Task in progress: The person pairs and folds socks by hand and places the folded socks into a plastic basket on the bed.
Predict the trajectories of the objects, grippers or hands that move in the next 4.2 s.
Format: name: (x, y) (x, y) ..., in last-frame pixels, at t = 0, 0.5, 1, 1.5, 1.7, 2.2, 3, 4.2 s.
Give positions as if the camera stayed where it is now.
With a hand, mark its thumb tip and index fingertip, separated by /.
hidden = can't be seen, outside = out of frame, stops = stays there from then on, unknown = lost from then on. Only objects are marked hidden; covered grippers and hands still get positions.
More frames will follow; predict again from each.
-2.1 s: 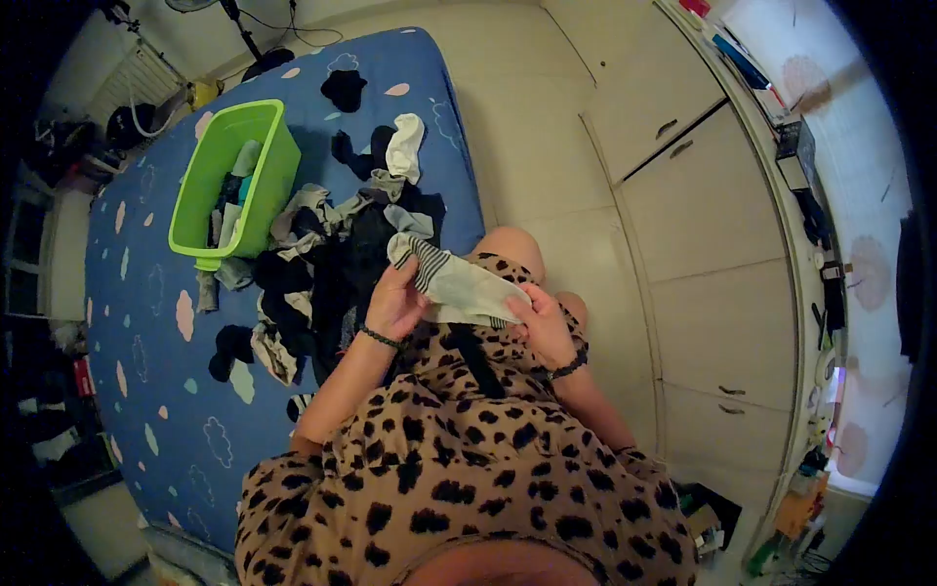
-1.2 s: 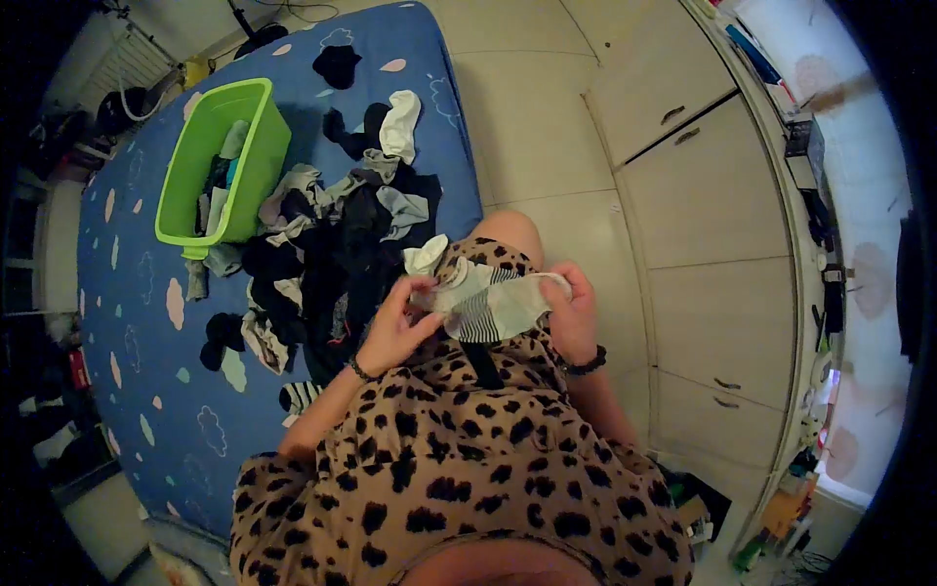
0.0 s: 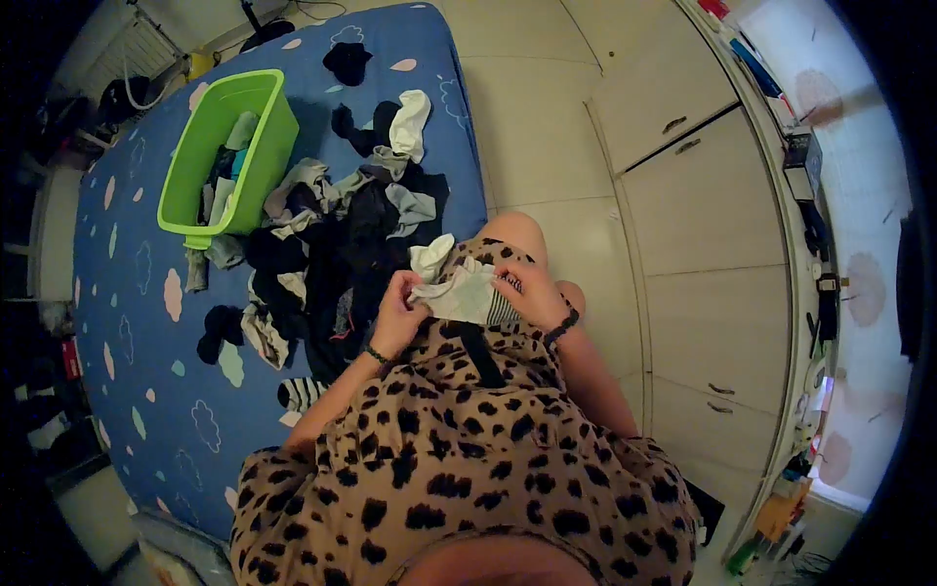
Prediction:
white sock with black stripes: (468, 300) (497, 302) (488, 291) (510, 297) (512, 296) (524, 284) (502, 267) (506, 253)
white sock with black stripes: (476, 271) hidden hidden hidden hidden hidden (492, 224) (518, 305)
left hand: (424, 305)/(417, 283) (487, 283)/(487, 274) (471, 273)/(472, 257) (494, 322)/(517, 290) (496, 327)/(518, 294) (502, 294)/(515, 274) (464, 265)/(475, 254) (479, 213)/(508, 216)
right hand: (496, 281)/(502, 272) (509, 286)/(512, 280) (521, 284)/(527, 287) (532, 285)/(526, 288) (531, 288)/(527, 292) (541, 284)/(535, 272) (511, 331)/(511, 317) (525, 231)/(525, 213)

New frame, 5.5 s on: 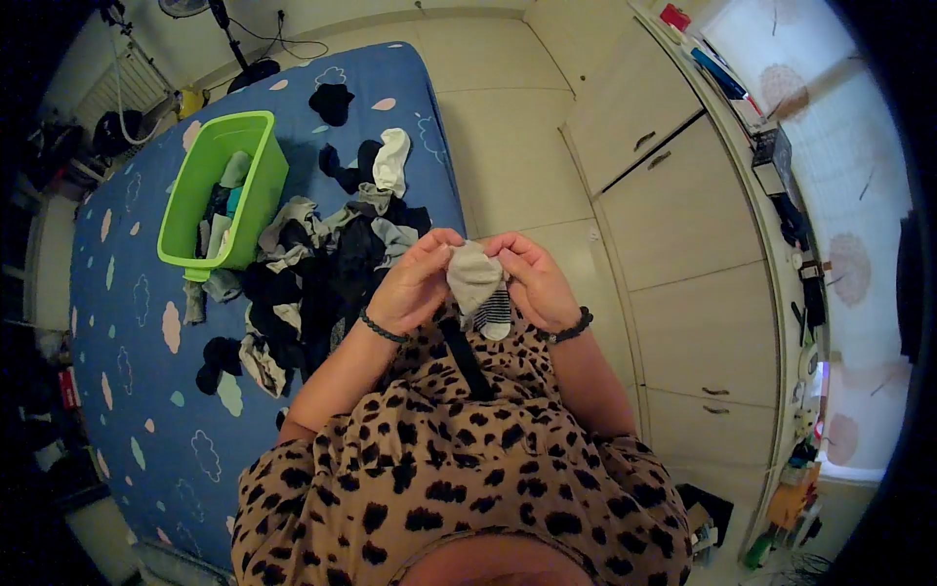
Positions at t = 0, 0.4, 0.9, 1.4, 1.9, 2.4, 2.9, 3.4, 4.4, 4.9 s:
white sock with black stripes: (476, 280) (478, 285) (481, 270) (457, 273) (470, 304) (480, 292) (475, 299) (469, 304) stops
left hand: (444, 241)/(456, 234) (468, 282)/(473, 267) (452, 236)/(468, 232) (396, 215)/(436, 222) (429, 285)/(426, 282) (446, 288)/(458, 294) (458, 330)/(447, 335) (450, 331)/(451, 318) (446, 347)/(443, 342) (443, 345)/(445, 338)
right hand: (497, 259)/(489, 250) (487, 261)/(484, 253) (496, 226)/(488, 230) (471, 299)/(466, 266) (508, 296)/(496, 283) (511, 275)/(505, 271) (521, 283)/(524, 281) (514, 287)/(517, 281) (502, 292)/(505, 278) (508, 313)/(517, 293)

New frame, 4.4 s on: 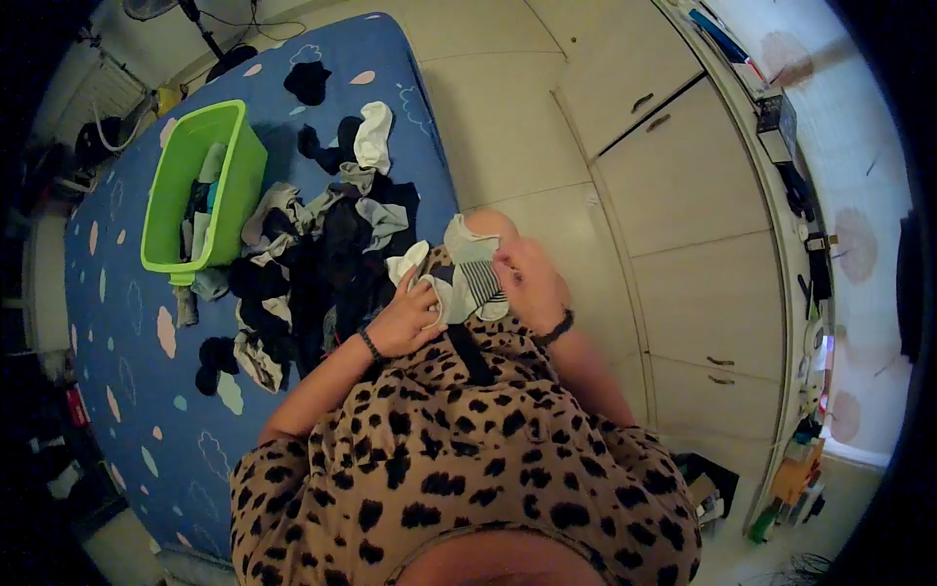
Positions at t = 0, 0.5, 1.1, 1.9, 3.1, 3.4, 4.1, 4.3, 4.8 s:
white sock with black stripes: (463, 290) (466, 285) (458, 287) (458, 288) (453, 281) (451, 288) (463, 295) (443, 301) (448, 274)
left hand: (441, 328)/(437, 323) (437, 327)/(439, 319) (404, 292)/(404, 261) (400, 258)/(411, 257) (444, 238)/(450, 244) (457, 253)/(454, 254) (430, 321)/(422, 304) (425, 326)/(419, 310) (394, 263)/(380, 262)
right hand: (496, 269)/(498, 254) (504, 289)/(512, 267) (514, 266)/(518, 251) (510, 259)/(513, 264) (473, 266)/(474, 261) (469, 272)/(469, 266) (503, 293)/(503, 275) (470, 294)/(459, 282) (464, 261)/(461, 259)

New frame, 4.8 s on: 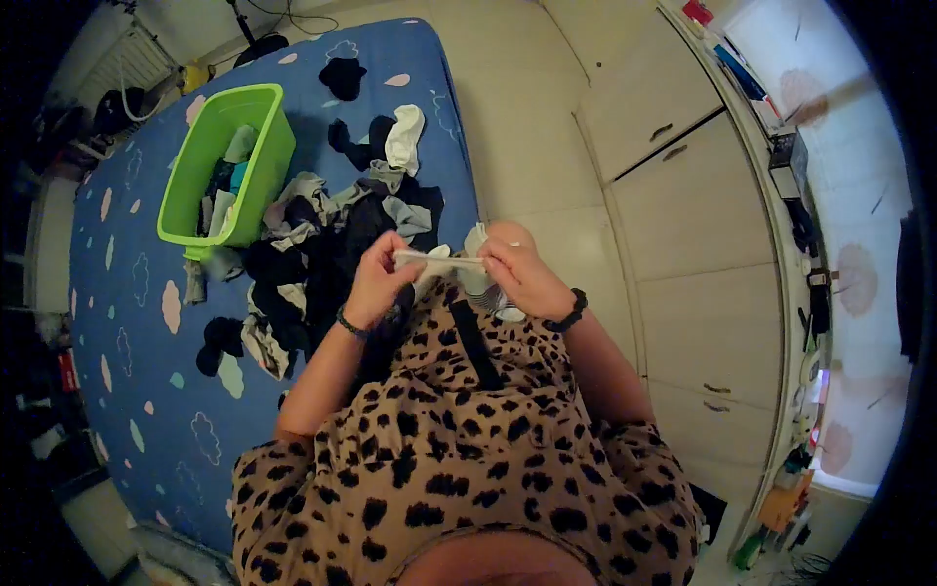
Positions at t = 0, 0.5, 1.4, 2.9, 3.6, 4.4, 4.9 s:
white sock with black stripes: (471, 278) (431, 256) (503, 259) (500, 274) (495, 251) (485, 289) (480, 331)
white sock with black stripes: (480, 243) (480, 243) (480, 243) (506, 276) (495, 251) (485, 289) (479, 331)
left hand: (420, 263)/(406, 260) (416, 202)/(428, 178) (474, 221)/(478, 206) (497, 285)/(489, 264) (483, 293)/(484, 285) (464, 284)/(466, 279) (477, 350)/(472, 342)
right hand: (489, 267)/(485, 265) (441, 287)/(425, 265) (523, 285)/(524, 276) (512, 282)/(506, 260) (507, 258)/(499, 242) (503, 304)/(498, 297) (483, 350)/(470, 330)

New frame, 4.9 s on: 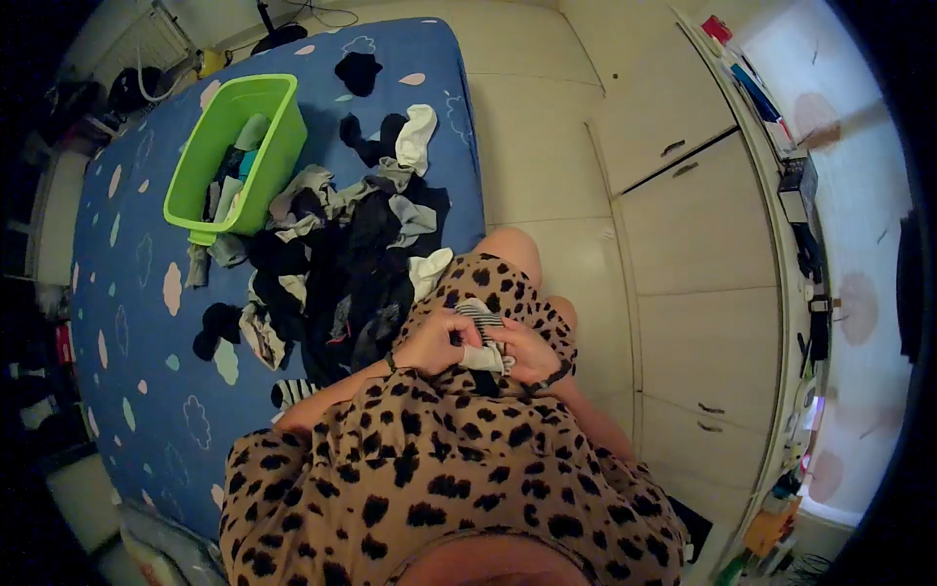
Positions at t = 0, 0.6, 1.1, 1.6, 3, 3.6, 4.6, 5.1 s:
white sock with black stripes: (480, 335) (476, 334) (460, 307) (416, 328) (218, 270) (154, 308) (230, 183) (274, 134)
white sock with black stripes: (480, 335) (475, 334) (458, 307) (414, 328) (217, 270) (153, 308) (230, 183) (274, 134)
folded beige-gray socks: (198, 265) (198, 265) (198, 265) (198, 265) (199, 255) (141, 314) (217, 186) (263, 135)
left hand: (476, 354)/(472, 347) (450, 325)/(456, 316) (442, 295)/(450, 298) (409, 328)/(402, 315) (214, 264)/(205, 268) (154, 302)/(158, 316) (283, 124)/(283, 121) (291, 140)/(290, 139)
right hand: (482, 355)/(471, 334) (483, 336)/(467, 320) (464, 325)/(457, 301) (407, 313)/(401, 303) (406, 295)/(405, 289) (408, 294)/(407, 287) (401, 278)/(401, 272) (397, 276)/(395, 270)

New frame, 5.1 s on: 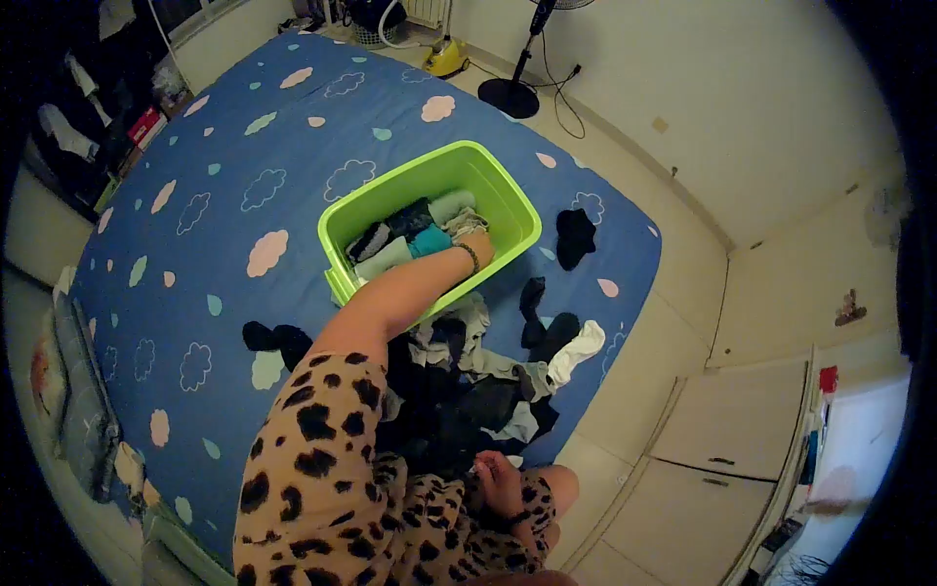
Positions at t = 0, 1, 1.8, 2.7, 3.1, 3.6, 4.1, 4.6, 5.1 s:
light blue-gray sock: (348, 298) (348, 298) (353, 412) (500, 492) (515, 497) (501, 496) (504, 498) (508, 496) (514, 507)
black sock: hidden hidden hidden (390, 343) (390, 343) (390, 343) (378, 356) (333, 419) (333, 419)
left hand: (481, 253)/(478, 248) (311, 315)/(309, 310) (319, 391)/(359, 376) (475, 453)/(483, 461) (481, 459)/(484, 449) (304, 376)/(308, 378) (431, 377)/(432, 360) (475, 433)/(495, 423) (531, 425)/(522, 417)
right hand: (479, 464)/(480, 456) (470, 492)/(472, 484) (464, 493)/(463, 484) (559, 503)/(550, 491) (557, 513)/(560, 507) (504, 504)/(512, 492) (511, 506)/(516, 495) (513, 501)/(518, 491) (539, 493)/(557, 476)

